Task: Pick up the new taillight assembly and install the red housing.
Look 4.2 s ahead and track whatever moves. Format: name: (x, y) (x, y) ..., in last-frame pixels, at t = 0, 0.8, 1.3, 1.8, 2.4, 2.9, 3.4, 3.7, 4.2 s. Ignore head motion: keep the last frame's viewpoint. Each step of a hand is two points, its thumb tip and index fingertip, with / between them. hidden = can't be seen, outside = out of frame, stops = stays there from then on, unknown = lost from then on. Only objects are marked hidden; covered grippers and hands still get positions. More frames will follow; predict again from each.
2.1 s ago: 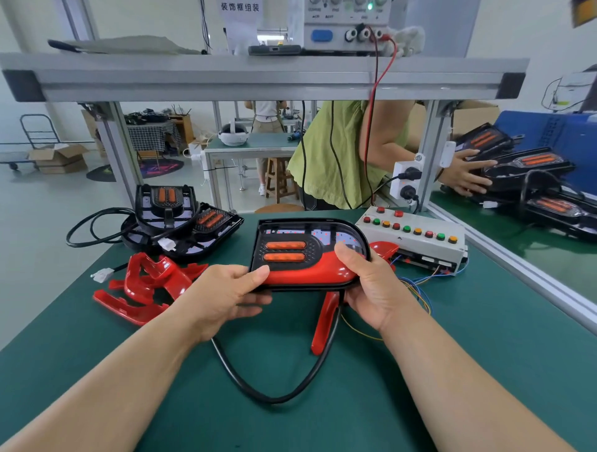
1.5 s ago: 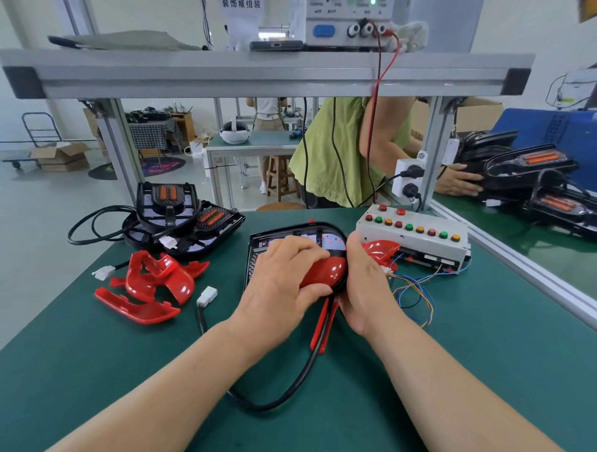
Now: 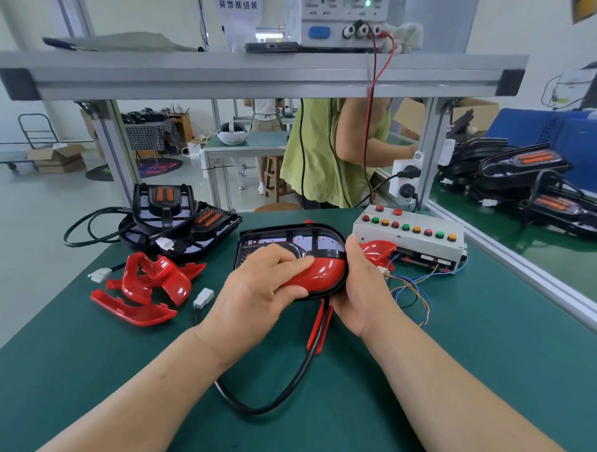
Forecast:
black taillight assembly with cord: (293, 259) (293, 259) (312, 250) (308, 253) (302, 254) stops
left hand: (303, 289)/(310, 254) (304, 290)/(314, 260) (266, 260)/(274, 274) (270, 273)/(275, 282) (293, 275)/(280, 239) (289, 284)/(299, 257) (292, 286)/(301, 262) stops
right hand: (349, 235)/(312, 243) (304, 263)/(311, 244) (330, 250)/(330, 235) (326, 256)/(327, 236) (351, 228)/(319, 236) (361, 231)/(321, 238) (313, 247)/(312, 241) (307, 263)/(316, 245) (315, 255)/(319, 242)

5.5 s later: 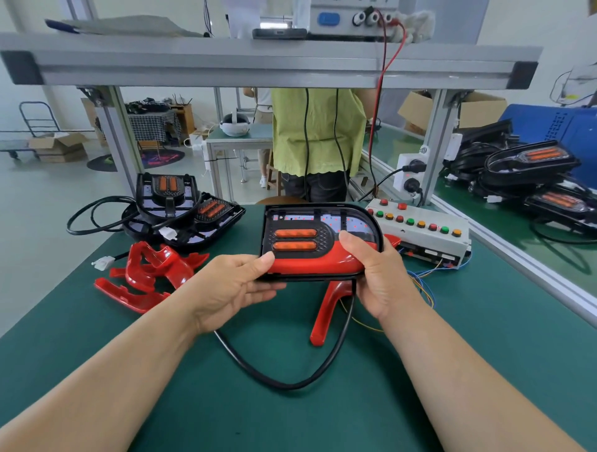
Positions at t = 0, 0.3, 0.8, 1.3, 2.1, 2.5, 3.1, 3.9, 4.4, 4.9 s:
black taillight assembly with cord: (320, 241) (318, 242) (309, 250) (301, 261) (304, 263) (300, 270) (287, 279) (289, 284) (292, 275) (292, 275)
curved red housing piece: (325, 263) (322, 265) (316, 270) (311, 279) (314, 281) (311, 288) (298, 299) (299, 306) (302, 298) (301, 297)
curved red housing piece: (154, 257) (154, 257) (154, 257) (165, 255) (196, 273) (206, 211) (290, 244) (292, 252) (295, 244) (294, 245)
left hand: (272, 256)/(286, 265) (273, 262)/(281, 267) (252, 242)/(245, 270) (163, 267)/(168, 248) (187, 291)/(204, 263) (182, 225)/(195, 209) (257, 246)/(273, 226) (268, 250)/(277, 230) (252, 239)/(266, 251) (253, 235)/(262, 249)
right hand: (337, 239)/(337, 225) (331, 241)/(339, 226) (334, 238)/(325, 232) (326, 242)/(318, 234) (330, 239)/(320, 234) (348, 228)/(320, 235) (333, 234)/(311, 233) (309, 254)/(307, 244) (319, 245)/(315, 236) (320, 242)/(316, 240)

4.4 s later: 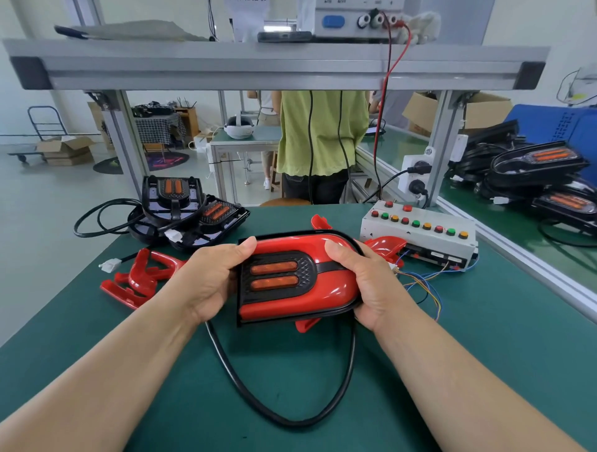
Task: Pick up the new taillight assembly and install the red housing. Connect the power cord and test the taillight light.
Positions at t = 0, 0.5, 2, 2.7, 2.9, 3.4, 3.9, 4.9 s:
black taillight assembly with cord: (298, 278) (297, 278) (305, 318) (319, 322) stops
curved red housing piece: (307, 301) (306, 300) (308, 346) (322, 351) stops
curved red housing piece: (300, 247) (299, 248) (320, 289) (332, 294) stops
white test connector with colored wires: (394, 267) (394, 267) (391, 248) (362, 250) (350, 263) (346, 264) (398, 218) (330, 247)
left hand: (257, 242)/(271, 253) (258, 237)/(267, 251) (283, 251)/(286, 282) (237, 348)/(208, 350) (228, 342)/(214, 346) (278, 241)/(276, 245) (225, 213)/(229, 213) (309, 248)/(305, 245)
right hand: (324, 248)/(321, 238) (326, 245)/(322, 242) (396, 252)/(392, 243) (362, 253)/(357, 247) (345, 263)/(342, 263) (341, 264)/(339, 264) (403, 222)/(394, 209) (332, 254)/(327, 242)

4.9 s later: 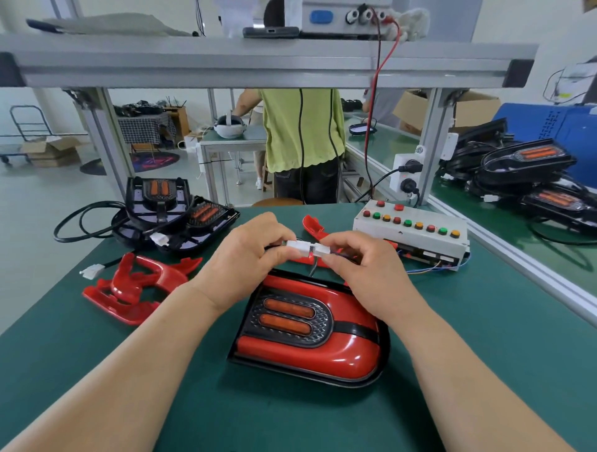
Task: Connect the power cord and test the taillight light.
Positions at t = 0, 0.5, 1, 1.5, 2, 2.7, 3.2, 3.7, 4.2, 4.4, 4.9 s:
left hand: (299, 251)/(295, 248) (297, 265)/(291, 254) (298, 267)/(290, 254) (305, 265)/(299, 254) (283, 278)/(287, 278) (289, 273)/(287, 275) (284, 278)/(290, 276) (282, 275)/(288, 277) (283, 272)/(284, 280) (286, 271)/(291, 276) (282, 274)/(289, 276)
right hand: (323, 256)/(317, 244) (319, 262)/(315, 248) (314, 268)/(314, 252) (312, 264)/(312, 236) (341, 231)/(355, 243) (341, 234)/(359, 227) (367, 231)/(385, 211) stops

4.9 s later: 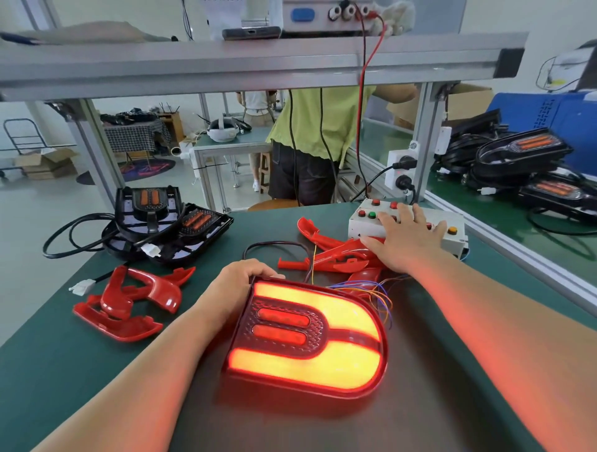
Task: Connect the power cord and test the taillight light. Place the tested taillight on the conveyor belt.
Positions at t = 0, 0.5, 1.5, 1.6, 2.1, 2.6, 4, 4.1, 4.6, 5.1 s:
black taillight assembly with cord: (306, 336) (307, 335) (305, 337) (305, 337) (305, 337) (305, 337) (306, 341) (307, 341) (313, 342) (333, 255)
curved red housing piece: (310, 368) (310, 368) (309, 369) (309, 369) (309, 369) (309, 369) (310, 374) (310, 375) (320, 378) (344, 290)
curved red housing piece: (321, 304) (322, 303) (319, 305) (319, 305) (319, 305) (319, 305) (319, 306) (319, 306) (321, 305) (337, 211)
left hand: (277, 280)/(283, 282) (281, 283)/(286, 286) (279, 264)/(284, 265) (279, 264)/(288, 263) (286, 275)/(290, 265) (279, 275)/(278, 271) (253, 269)/(276, 237) (284, 285)/(293, 245) (273, 253)/(285, 251) (308, 205)/(310, 190)
right hand: (362, 233)/(379, 210) (360, 237)/(380, 209) (302, 256)/(302, 247) (301, 264)/(298, 255) (291, 273)/(294, 263) (302, 265)/(313, 269) (298, 281)/(303, 306) (298, 282)/(302, 305) (296, 280)/(300, 294) (352, 168)/(350, 174)

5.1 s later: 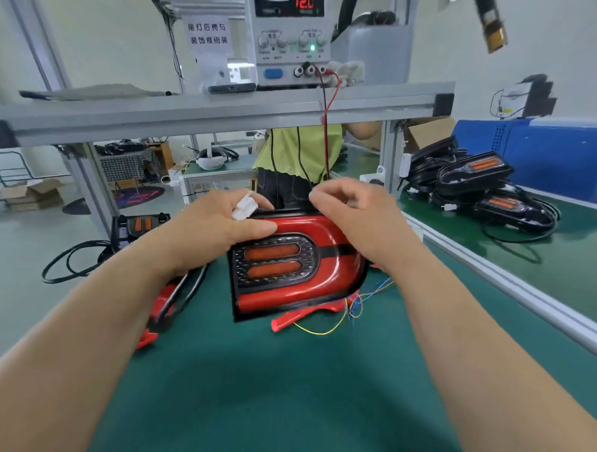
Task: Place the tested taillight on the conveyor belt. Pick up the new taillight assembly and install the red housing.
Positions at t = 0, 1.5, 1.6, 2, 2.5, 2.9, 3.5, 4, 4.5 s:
black taillight assembly with cord: (297, 263) hidden hidden hidden outside hidden hidden hidden hidden
curved red housing piece: (306, 290) hidden hidden hidden outside hidden hidden hidden hidden
curved red housing piece: (302, 228) outside outside outside outside hidden hidden hidden hidden
left hand: (277, 225)/(279, 213) outside outside outside outside outside (502, 196)/(496, 208) (301, 245)/(308, 244) (173, 245)/(176, 249)

